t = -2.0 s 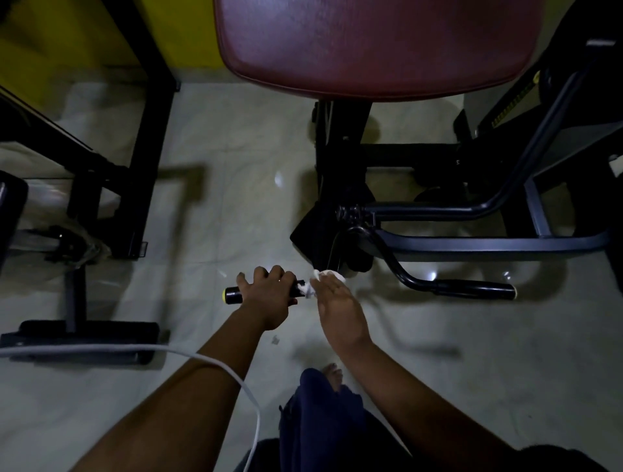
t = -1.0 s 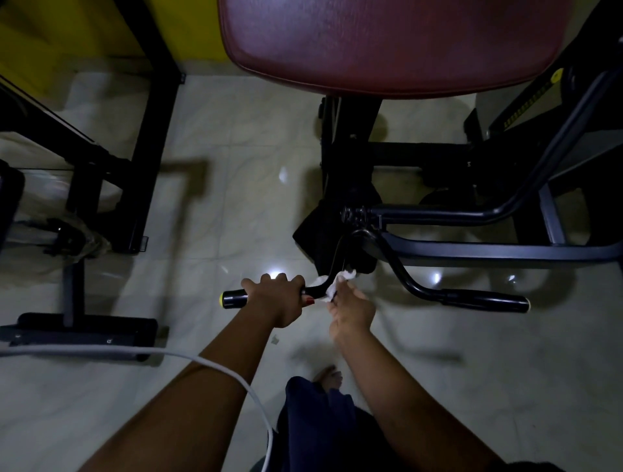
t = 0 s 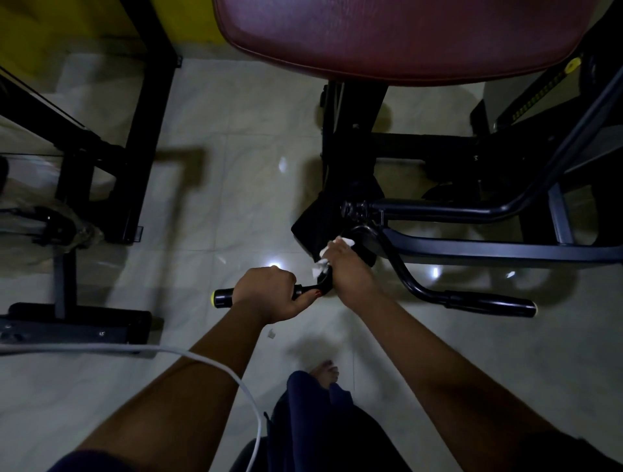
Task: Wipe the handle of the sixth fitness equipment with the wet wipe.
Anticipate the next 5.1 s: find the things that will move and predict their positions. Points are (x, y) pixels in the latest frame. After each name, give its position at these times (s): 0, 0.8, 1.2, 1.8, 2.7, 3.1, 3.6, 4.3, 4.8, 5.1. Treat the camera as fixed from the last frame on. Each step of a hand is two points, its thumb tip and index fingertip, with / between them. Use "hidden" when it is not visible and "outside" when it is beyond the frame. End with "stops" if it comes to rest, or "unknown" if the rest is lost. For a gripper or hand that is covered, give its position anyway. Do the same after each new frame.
white wet wipe: (330, 253) (325, 272) (331, 258) (338, 235) (331, 246) (354, 236) (350, 229) (355, 220) (337, 237) (348, 238)
right hand: (334, 265)/(327, 250) (334, 275)/(327, 268) (344, 270)/(343, 256) (332, 250)/(327, 245) (336, 254)/(331, 246) (351, 246)/(347, 238) (330, 235)/(348, 225) (340, 235)/(373, 235) (337, 237)/(335, 237) (333, 249)/(346, 238)

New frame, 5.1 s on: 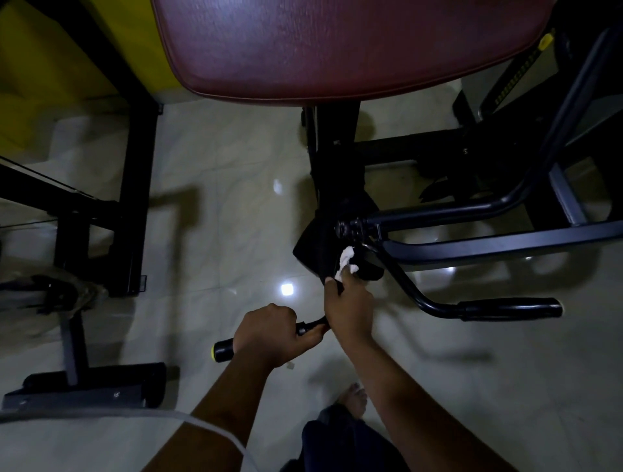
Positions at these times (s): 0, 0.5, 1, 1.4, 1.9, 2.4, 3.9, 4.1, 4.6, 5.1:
white wet wipe: (347, 261) (355, 241) (357, 241) (361, 240) (376, 256) (380, 241) (389, 263) (376, 248) (383, 260) (392, 260)
left hand: (325, 325)/(282, 337) (339, 289)/(331, 288) (346, 276)/(333, 272) (347, 277)/(332, 270) (347, 277)/(332, 268) (346, 277)/(334, 270) (349, 278)/(337, 276) stops
right hand: (332, 275)/(344, 261) (357, 255)/(354, 241) (369, 249)/(366, 227) (372, 247)/(375, 246) (371, 252)/(370, 265) (384, 258)/(381, 258) (399, 271)/(401, 264) (386, 259)/(379, 240) (391, 297)/(389, 278) (405, 274)/(409, 262)

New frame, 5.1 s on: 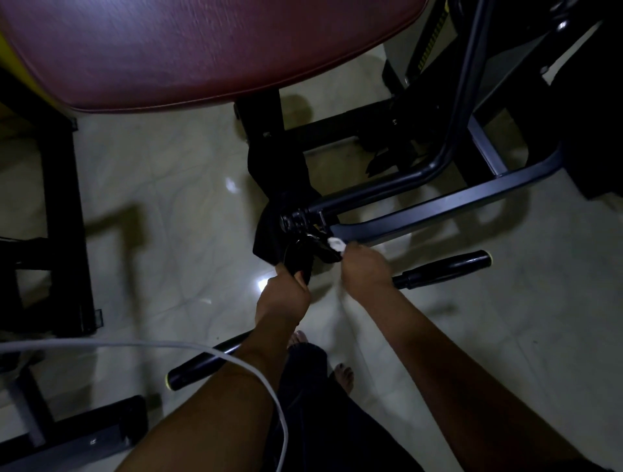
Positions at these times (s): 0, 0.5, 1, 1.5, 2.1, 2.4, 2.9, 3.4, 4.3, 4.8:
white wet wipe: (337, 245) (360, 281) (350, 268) (349, 266) (345, 270) (352, 272) (355, 278) (367, 285) (397, 275) (367, 270)
left hand: (298, 271)/(285, 272) (298, 271)/(285, 272) (296, 272)/(284, 273) (295, 271)/(283, 274) (297, 272)/(282, 261) (319, 297)/(328, 245) (314, 306)/(349, 263) (315, 305)/(350, 263) (324, 303)/(349, 259) (324, 305)/(349, 261)
right hand: (351, 256)/(353, 243) (357, 262)/(362, 263) (361, 295)/(351, 274) (358, 295)/(345, 277) (362, 294)/(354, 278) (363, 270)/(366, 248) (373, 306)/(371, 283) (381, 312)/(376, 285) (379, 289)/(384, 280) (363, 278)/(363, 269)

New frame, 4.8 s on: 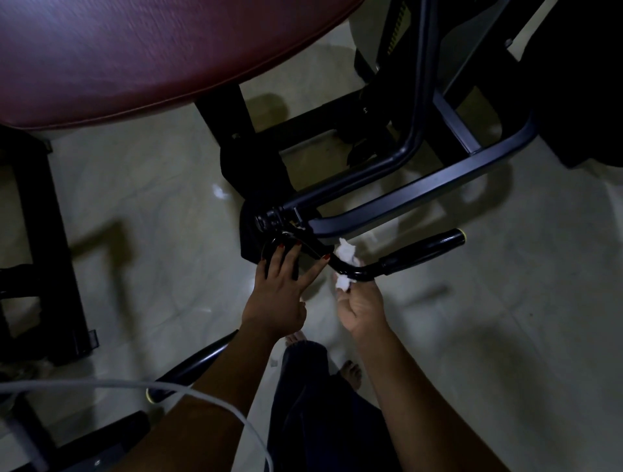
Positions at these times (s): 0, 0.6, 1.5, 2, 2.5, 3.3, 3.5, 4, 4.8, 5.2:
white wet wipe: (346, 261) (336, 259) (376, 259) (385, 257) (379, 261) (391, 258) (428, 248) (382, 255) (404, 273) (416, 260)
left hand: (305, 301)/(323, 253) (304, 302)/(322, 254) (358, 283)/(362, 267) (358, 292)/(361, 265) (361, 278)/(357, 264) (381, 278)/(380, 262) (379, 277)/(381, 255) (374, 267)/(369, 228) (381, 272)/(385, 246) (382, 271)/(381, 249)
right hand: (342, 269)/(342, 261) (328, 270)/(328, 261) (371, 282)/(371, 260) (379, 273)/(377, 259) (376, 280)/(369, 263) (395, 274)/(390, 250) (423, 260)/(426, 248) (378, 283)/(375, 258) (402, 273)/(401, 261) (425, 264)/(433, 264)

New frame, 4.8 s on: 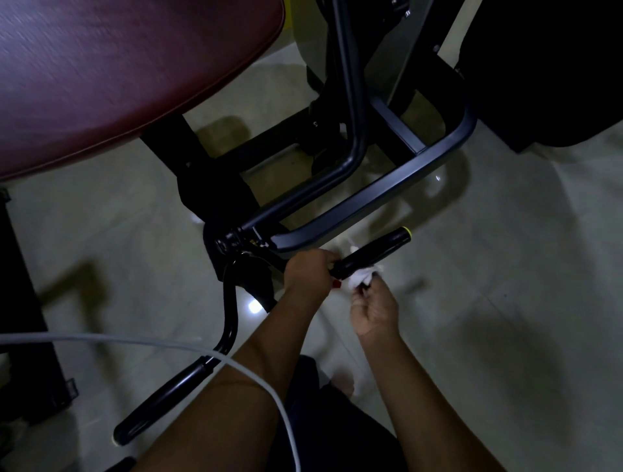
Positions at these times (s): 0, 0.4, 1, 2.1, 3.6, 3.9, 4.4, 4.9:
white wet wipe: (362, 275) (370, 262) (361, 253) hidden (370, 254) (353, 253) (397, 248) (405, 238)
left hand: (338, 279)/(339, 252) (338, 277)/(336, 256) (338, 277)/(335, 259) (333, 279)/(328, 268) (349, 271)/(342, 258) (345, 269)/(339, 260) (352, 272)/(345, 257) (349, 272)/(344, 253)
right hand: (360, 276)/(359, 264) (379, 264)/(385, 264) (365, 269)/(361, 255) (352, 256)/(345, 253) (372, 258)/(370, 246) (356, 279)/(354, 254) (398, 251)/(399, 245) (401, 245)/(410, 237)

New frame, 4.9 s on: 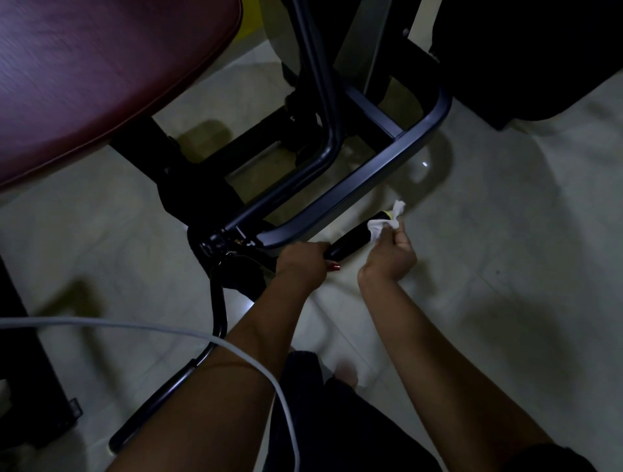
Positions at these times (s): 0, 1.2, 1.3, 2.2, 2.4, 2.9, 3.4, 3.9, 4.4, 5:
white wet wipe: (386, 222) (355, 222) (332, 247) (328, 246) (362, 219) (339, 209) (369, 215) (378, 226) (325, 249) (371, 223)
left hand: (334, 261)/(328, 243) (336, 262)/(326, 248) (331, 261)/(321, 253) (318, 263)/(318, 256) (323, 262)/(321, 253) (314, 265)/(314, 260) (318, 264)/(320, 257) (321, 264)/(318, 257) (313, 264)/(312, 261) (324, 258)/(328, 243)
right hand: (383, 230)/(391, 221) (356, 223)/(356, 233) (342, 241)/(341, 241) (343, 259)/(333, 243) (367, 232)/(359, 212) (333, 232)/(335, 229) (363, 248)/(356, 225) (373, 236)/(377, 236) (320, 267)/(317, 255) (363, 237)/(367, 231)

